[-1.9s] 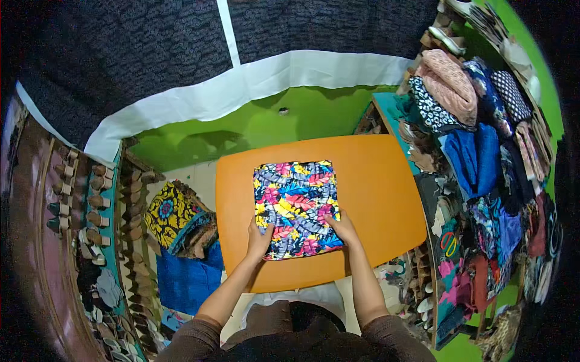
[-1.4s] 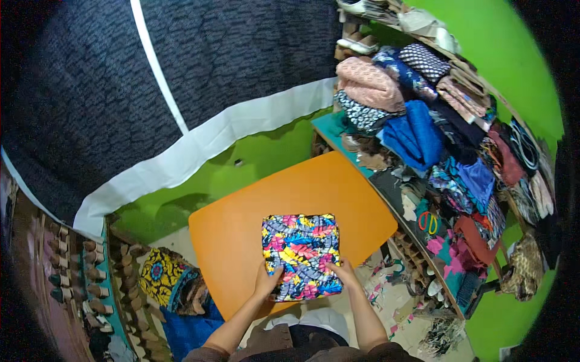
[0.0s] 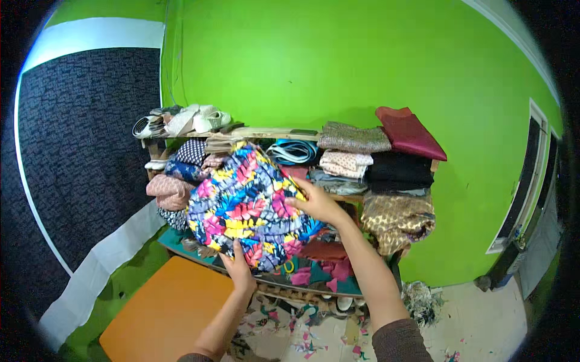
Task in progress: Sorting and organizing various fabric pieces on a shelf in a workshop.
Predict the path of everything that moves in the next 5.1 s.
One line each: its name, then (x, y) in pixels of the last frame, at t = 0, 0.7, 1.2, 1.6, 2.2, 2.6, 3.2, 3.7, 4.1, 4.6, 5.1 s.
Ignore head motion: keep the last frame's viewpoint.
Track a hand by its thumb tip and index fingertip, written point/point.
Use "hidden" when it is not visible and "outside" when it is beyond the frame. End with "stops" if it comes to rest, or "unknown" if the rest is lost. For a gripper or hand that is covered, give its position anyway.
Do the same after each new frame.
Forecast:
colorful leaf-print fabric: (251, 210) (292, 104) (335, 120) (346, 129) (344, 130) (345, 130) (344, 130) (349, 119) (347, 126) (346, 132) (340, 134)
left hand: (236, 241)/(227, 235) (269, 115)/(258, 110) (323, 111)/(320, 114) (328, 112)/(322, 110) (341, 121)/(338, 117) (338, 129)/(338, 121) (325, 144)/(328, 127) (336, 118)/(336, 110) (353, 131)/(347, 125) (364, 122)/(359, 120) (344, 124)/(342, 119)
right hand: (283, 202)/(285, 180) (323, 109)/(331, 98) (356, 113)/(362, 112) (369, 112)/(370, 109) (346, 120)/(346, 120) (354, 119)/(360, 116) (351, 144)/(350, 128) (368, 120)/(368, 111) (358, 132)/(362, 125) (378, 118)/(379, 116) (362, 123)/(366, 123)

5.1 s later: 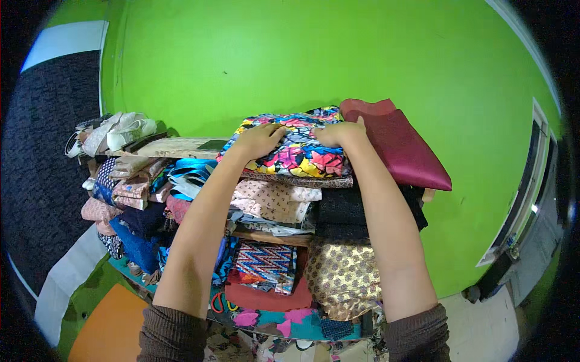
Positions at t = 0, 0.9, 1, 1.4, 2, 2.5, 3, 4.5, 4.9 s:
left hand: (278, 134)/(279, 124) (348, 184)/(342, 135) (346, 186)/(346, 140) (384, 204)/(400, 153) (407, 239)/(421, 226) (379, 233)/(392, 215) (381, 235)/(393, 215) (259, 241)/(255, 207) (247, 221)/(251, 199)
right hand: (312, 131)/(325, 131) (388, 188)/(394, 145) (395, 187)/(398, 149) (409, 190)/(411, 162) (428, 231)/(434, 212) (412, 236)/(414, 215) (413, 233)/(415, 216) (281, 241)/(262, 216) (276, 219)/(265, 204)

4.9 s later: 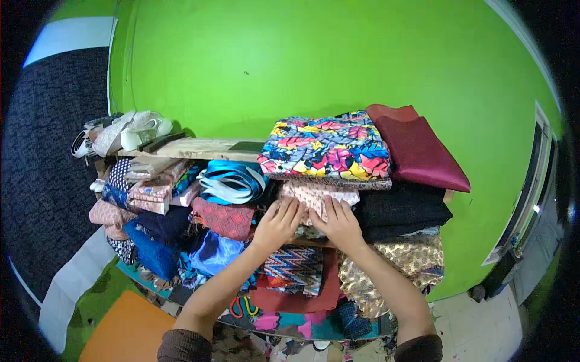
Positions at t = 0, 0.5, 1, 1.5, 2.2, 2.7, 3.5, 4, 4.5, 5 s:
left hand: (294, 224)/(300, 202) (305, 222)/(315, 203) (303, 230)/(312, 210) (292, 215)/(296, 204) (289, 225)/(291, 208) (284, 217)/(292, 199) (281, 215)/(281, 210) (278, 206)/(285, 191) (280, 212)/(281, 208) (281, 221)/(282, 211)
right hand: (324, 220)/(314, 207) (333, 220)/(326, 209) (335, 228)/(326, 216) (339, 219)/(331, 206) (327, 230)/(325, 213) (318, 218)/(308, 211) (318, 224)/(318, 205) (322, 206)/(324, 208) (326, 233)/(327, 218) (305, 247)/(306, 241)

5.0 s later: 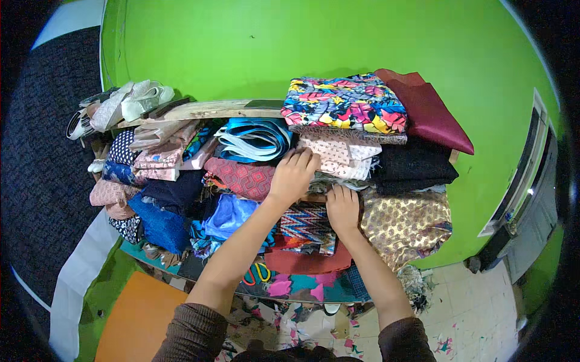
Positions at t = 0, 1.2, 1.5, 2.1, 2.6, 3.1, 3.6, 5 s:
pale pink dotted fabric: (337, 157) (336, 150) (340, 155) (341, 160) (336, 154) (334, 152) (337, 150) (344, 145)
gray patterned fabric: (333, 184) (332, 181) (338, 185) (335, 189) (332, 184) (325, 185) (321, 183) (321, 183)
left hand: (313, 169)/(314, 160) (308, 165)/(314, 147) (316, 172)/(322, 149) (324, 175)/(334, 158) (321, 169)/(328, 152) (315, 176)/(326, 158) (294, 188)/(296, 168) (285, 195)/(289, 172)
right hand: (331, 198)/(332, 192) (326, 193)/(326, 189) (335, 195)/(337, 188) (346, 195)/(349, 196) (342, 192)/(344, 193) (330, 190)/(333, 170) (318, 166)/(318, 152) (338, 156)/(338, 146)

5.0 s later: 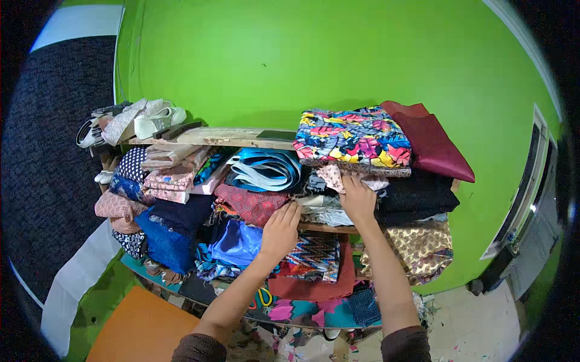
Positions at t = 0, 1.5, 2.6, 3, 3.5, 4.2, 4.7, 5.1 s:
colorful leaf-print fabric: (352, 138) (355, 133) (358, 130) (354, 131) (351, 120) (351, 130) stops
brown speckled fabric: (356, 168) (356, 168) (356, 168) (343, 165) (344, 139) (347, 159) (349, 165) (349, 165)
left hand: (293, 226)/(298, 205) (351, 159)/(356, 134) (340, 147)/(352, 130) (344, 169)/(356, 131) (321, 132)/(337, 118) (324, 151)/(338, 139) (314, 166)/(326, 141) (303, 214)/(311, 190)
right hand: (344, 190)/(345, 181) (392, 156)/(388, 129) (400, 154)/(393, 135) (380, 162)/(370, 134) (384, 134)/(379, 121) (391, 155)/(376, 137) (382, 167)/(377, 143) (347, 205)/(344, 188)

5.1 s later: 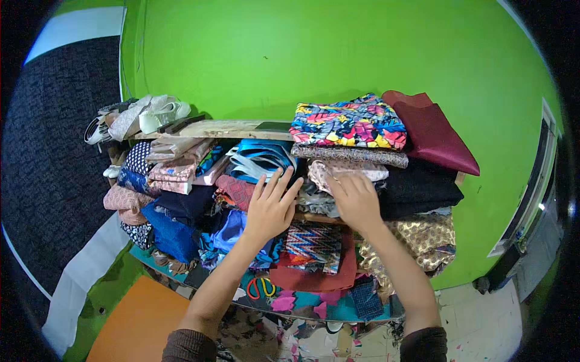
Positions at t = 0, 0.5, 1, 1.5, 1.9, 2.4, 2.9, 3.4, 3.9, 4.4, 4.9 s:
folded blue sheet with white backing: (261, 160) (261, 160) (254, 161) (255, 159) (260, 148) (256, 154) (257, 155) (256, 149) (262, 154) stops
red diamond-patterned fabric: (237, 192) (237, 192) (237, 201) (239, 192) (239, 192) (239, 192) (239, 192) (239, 192) (244, 194) (249, 193) (254, 194)
left hand: (292, 202)/(299, 178) (271, 228)/(277, 206) (226, 208)/(229, 185) (209, 182)/(209, 159) (213, 177)/(210, 152) (213, 174)/(213, 160) (210, 170)/(215, 161) (211, 161)/(210, 153) (230, 202)/(239, 180) (238, 190)/(246, 175) (242, 183)/(244, 178)
right hand: (336, 194)/(332, 177) (317, 218)/(312, 205) (251, 202)/(241, 180) (243, 175)/(231, 147) (246, 156)/(243, 146) (232, 163)/(232, 155) (237, 161)/(231, 144) (237, 159)/(225, 145) (240, 164)/(228, 148) (273, 195)/(264, 178) (276, 208)/(277, 194)

